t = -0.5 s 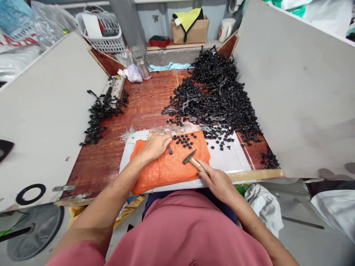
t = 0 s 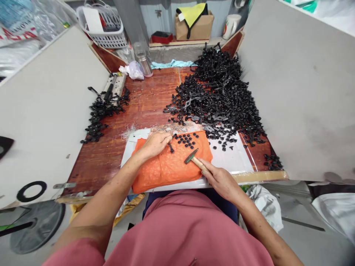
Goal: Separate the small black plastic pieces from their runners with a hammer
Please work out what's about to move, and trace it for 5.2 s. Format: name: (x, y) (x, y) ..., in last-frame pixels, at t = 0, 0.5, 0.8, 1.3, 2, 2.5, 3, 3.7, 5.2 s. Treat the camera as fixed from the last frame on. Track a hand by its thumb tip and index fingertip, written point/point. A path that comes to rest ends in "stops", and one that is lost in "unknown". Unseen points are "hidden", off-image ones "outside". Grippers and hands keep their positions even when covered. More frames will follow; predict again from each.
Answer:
wooden-handled hammer with green head: (199, 163) (200, 161) (192, 135) (187, 131) (207, 152) (204, 151) (190, 138) (217, 137) (207, 158)
black plastic runner: (170, 143) (170, 144) (171, 144) (169, 146) (174, 149) (174, 149) (173, 150) hidden hidden
left hand: (170, 138)/(169, 144) (171, 139)/(170, 145) (172, 138)/(172, 143) (170, 139)/(169, 145) (174, 143)/(173, 149) (175, 143)/(173, 149) (174, 143)/(173, 150) (107, 91)/(94, 79) (193, 146)/(189, 134)
right hand: (204, 170)/(195, 157) (205, 167)/(198, 153) (199, 144)/(192, 129) (194, 138)/(188, 124) (209, 161)/(206, 150) (210, 160)/(206, 145) (197, 149)/(190, 133) (218, 145)/(216, 145) (199, 170)/(196, 167)

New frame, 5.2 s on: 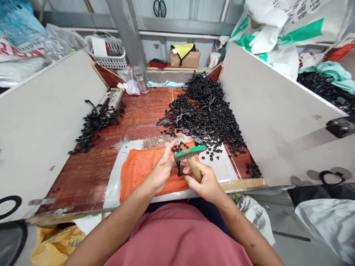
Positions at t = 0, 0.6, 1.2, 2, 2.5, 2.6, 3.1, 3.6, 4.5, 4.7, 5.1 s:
wooden-handled hammer with green head: (194, 166) (187, 180) (187, 180) (176, 150) (184, 143) (190, 148) (189, 175) (190, 175) (181, 150) stops
black plastic runner: (179, 164) (161, 148) (163, 148) (164, 148) (163, 148) (161, 151) (161, 156) (168, 155) stops
left hand: (181, 155)/(179, 144) (161, 149)/(160, 155) (163, 149)/(161, 152) (164, 150)/(162, 153) (160, 149)/(164, 148) (158, 150)/(164, 142) (161, 152)/(160, 156) (168, 149)/(166, 156) stops
right hand: (187, 177)/(184, 175) (193, 188)/(184, 175) (192, 188)/(184, 175) (185, 156)/(178, 145) (190, 153)/(185, 139) (196, 157)/(191, 143) (196, 184)/(189, 171) (195, 183)/(189, 171) (189, 157)/(182, 145) stops

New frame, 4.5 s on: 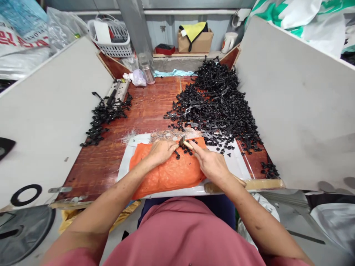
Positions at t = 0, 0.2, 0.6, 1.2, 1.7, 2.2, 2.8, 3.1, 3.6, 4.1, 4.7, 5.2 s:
wooden-handled hammer with green head: (190, 146) (190, 145) (190, 144) (191, 141) (206, 155) (198, 166) (204, 172) (204, 172) (205, 153) (192, 150) (220, 135) (222, 127)
black plastic runner: (176, 151) (177, 152) (176, 152) (175, 153) (181, 156) (182, 162) (179, 157) (179, 157) (178, 159) (177, 160) (114, 105) hidden
left hand: (178, 145)/(176, 152) (178, 146)/(175, 152) (178, 146)/(175, 153) (177, 146)/(173, 154) (173, 153)/(168, 144) (180, 155)/(179, 147) (178, 145)/(177, 149) (180, 146)/(179, 149) (179, 150)/(181, 148) (178, 150)/(179, 148) (120, 111)/(107, 102) (170, 148)/(171, 146)
right hand: (198, 154)/(191, 141) (199, 152)/(192, 138) (197, 152)/(190, 140) (197, 149)/(192, 138) (194, 159)/(198, 163) (186, 173)/(189, 173) (210, 182)/(206, 184) (209, 182)/(205, 184) (211, 163)/(206, 150) (200, 159)/(194, 144) (221, 144)/(218, 144) (221, 136)/(220, 133)

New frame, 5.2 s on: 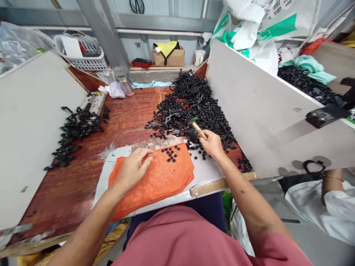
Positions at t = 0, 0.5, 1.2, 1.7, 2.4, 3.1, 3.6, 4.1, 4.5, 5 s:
wooden-handled hammer with green head: (200, 131) (200, 162) (193, 175) (191, 176) (180, 159) (178, 158) (188, 168) (200, 173) (195, 174) (196, 173)
black plastic runner: hidden (180, 175) (158, 165) (163, 164) (162, 166) (170, 170) (172, 167) (157, 165) (160, 167) (160, 168)
left hand: (151, 157)/(153, 155) (184, 165)/(190, 171) (157, 160)/(154, 169) (163, 159)/(162, 165) (163, 160)/(161, 167) (169, 166)/(168, 170) (168, 162)/(166, 153) (161, 156)/(159, 163) (168, 156)/(161, 164) (170, 157)/(162, 164)
right hand: (200, 139)/(199, 137) (188, 171)/(194, 167) (198, 184)/(197, 189) (196, 185)/(195, 188) (187, 169)/(181, 154) (176, 167)/(177, 167) (175, 175)/(181, 175) (195, 181)/(193, 177) (194, 184)/(192, 182) (194, 184)/(191, 180)

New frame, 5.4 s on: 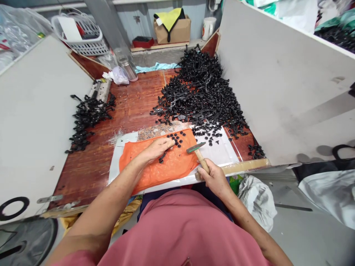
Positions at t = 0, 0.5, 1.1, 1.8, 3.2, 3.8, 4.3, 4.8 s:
wooden-handled hammer with green head: (201, 160) (202, 160) (178, 140) (199, 155) (186, 145) (194, 148) (194, 156) (204, 162)
black plastic runner: (165, 151) (165, 152) (166, 155) (165, 142) (171, 145) (175, 153) (175, 155) (182, 155)
left hand: (177, 141)/(170, 150) (177, 142)/(170, 149) (177, 145)/(172, 153) (169, 145)/(169, 148) (174, 145)/(172, 149) (178, 156)/(173, 141) (171, 150)/(173, 154) (177, 149)/(176, 154)
right hand: (199, 169)/(197, 165) (199, 168)/(198, 168) (179, 148)/(175, 145) (201, 166)/(200, 167) (193, 152)/(188, 139) (185, 154)/(187, 155) (192, 165)/(190, 158) (209, 171)/(203, 160)

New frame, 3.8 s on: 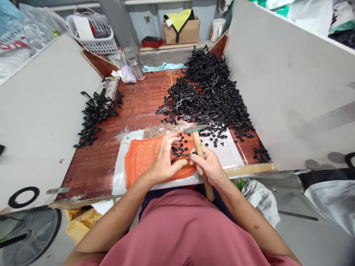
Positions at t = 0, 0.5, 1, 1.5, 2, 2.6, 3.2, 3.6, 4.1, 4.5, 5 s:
wooden-handled hammer with green head: (199, 149) (199, 157) (208, 163) (205, 149) (196, 150) (202, 155) (202, 156) (201, 153) (200, 154) (201, 154) (195, 151)
left hand: (183, 157)/(179, 141) (176, 150)/(178, 154) (181, 149)/(180, 154) (181, 150)/(182, 152) (180, 150)/(182, 151) (181, 148)/(179, 149) (182, 150)/(182, 151) stops
right hand: (190, 154)/(192, 155) (197, 165)/(194, 158) (213, 173)/(207, 161) (210, 161)/(205, 145) (205, 159)/(199, 145) (208, 164)/(202, 149) (207, 165)/(200, 151) (207, 162)/(201, 148) (205, 162)/(199, 149) (205, 162)/(200, 149) (203, 160)/(197, 145)

